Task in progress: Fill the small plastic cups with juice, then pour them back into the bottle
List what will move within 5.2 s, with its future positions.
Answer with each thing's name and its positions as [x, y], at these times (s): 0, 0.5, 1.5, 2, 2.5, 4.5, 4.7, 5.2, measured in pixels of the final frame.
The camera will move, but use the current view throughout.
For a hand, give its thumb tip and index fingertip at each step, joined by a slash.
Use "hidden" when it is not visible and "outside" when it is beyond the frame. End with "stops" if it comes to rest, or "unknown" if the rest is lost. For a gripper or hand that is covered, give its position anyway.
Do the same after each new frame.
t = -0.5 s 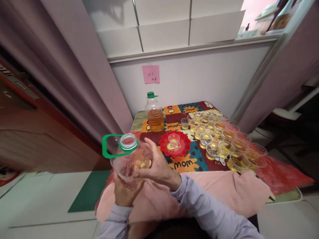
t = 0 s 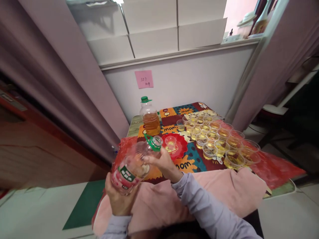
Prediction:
clear juice bottle with pink label and green handle: [134, 166] [130, 160] [130, 160] [133, 157] [133, 156] stops
left hand: [138, 183]/[110, 175] [109, 171]/[116, 162] [115, 167]/[122, 158] [116, 170]/[119, 159] [113, 171]/[118, 161] stops
right hand: [143, 158]/[145, 147] [151, 146]/[151, 139] unknown

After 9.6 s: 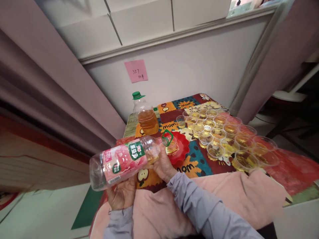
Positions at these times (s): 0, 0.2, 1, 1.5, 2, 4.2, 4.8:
clear juice bottle with pink label and green handle: [126, 160] [126, 160] [126, 160] [126, 160] [126, 159] [113, 157] [125, 138]
left hand: [107, 181]/[113, 166] [107, 181]/[112, 166] [107, 181]/[113, 166] [108, 182]/[114, 166] [107, 182]/[115, 166] [125, 161]/[118, 158] [139, 145]/[115, 145]
right hand: [161, 142]/[151, 144] [161, 142]/[151, 144] [161, 142]/[150, 144] [161, 142]/[150, 144] [161, 142]/[150, 144] [164, 189]/[162, 169] [177, 192]/[178, 196]

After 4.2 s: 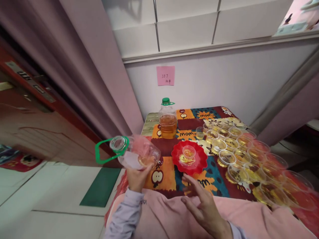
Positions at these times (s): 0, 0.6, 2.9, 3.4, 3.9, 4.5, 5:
clear juice bottle with pink label and green handle: [138, 153] [147, 136] hidden hidden [149, 145] stops
small clear plastic cup: [188, 154] [188, 154] [188, 154] [188, 154] [185, 153] [186, 149] [214, 169]
left hand: [148, 159]/[140, 154] [158, 146]/[137, 141] unknown
right hand: [183, 197]/[183, 177] [192, 202]/[191, 206] [200, 165]/[199, 168] [198, 162]/[197, 164] [188, 158]/[194, 149] [182, 153]/[188, 144] [208, 170]/[215, 159]

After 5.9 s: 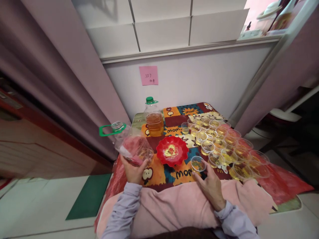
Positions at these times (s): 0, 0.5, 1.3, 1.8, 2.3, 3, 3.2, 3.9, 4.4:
clear juice bottle with pink label and green handle: [132, 145] [159, 132] [169, 140] stops
left hand: [147, 157]/[126, 150] [172, 150]/[153, 132] [171, 159]/[162, 135] [171, 160]/[160, 136] unknown
right hand: [194, 171]/[201, 161] [194, 170]/[200, 161] [194, 170]/[199, 162] [194, 169]/[199, 161] [194, 169]/[199, 160] [200, 187]/[199, 192] [197, 179]/[196, 161] [223, 180]/[254, 182] [222, 178]/[247, 168]

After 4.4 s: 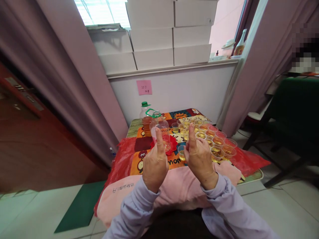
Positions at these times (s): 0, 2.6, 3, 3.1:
right hand: [190, 145]/[191, 125] [180, 158]/[187, 150] [179, 155]/[185, 150] [179, 155]/[185, 151]

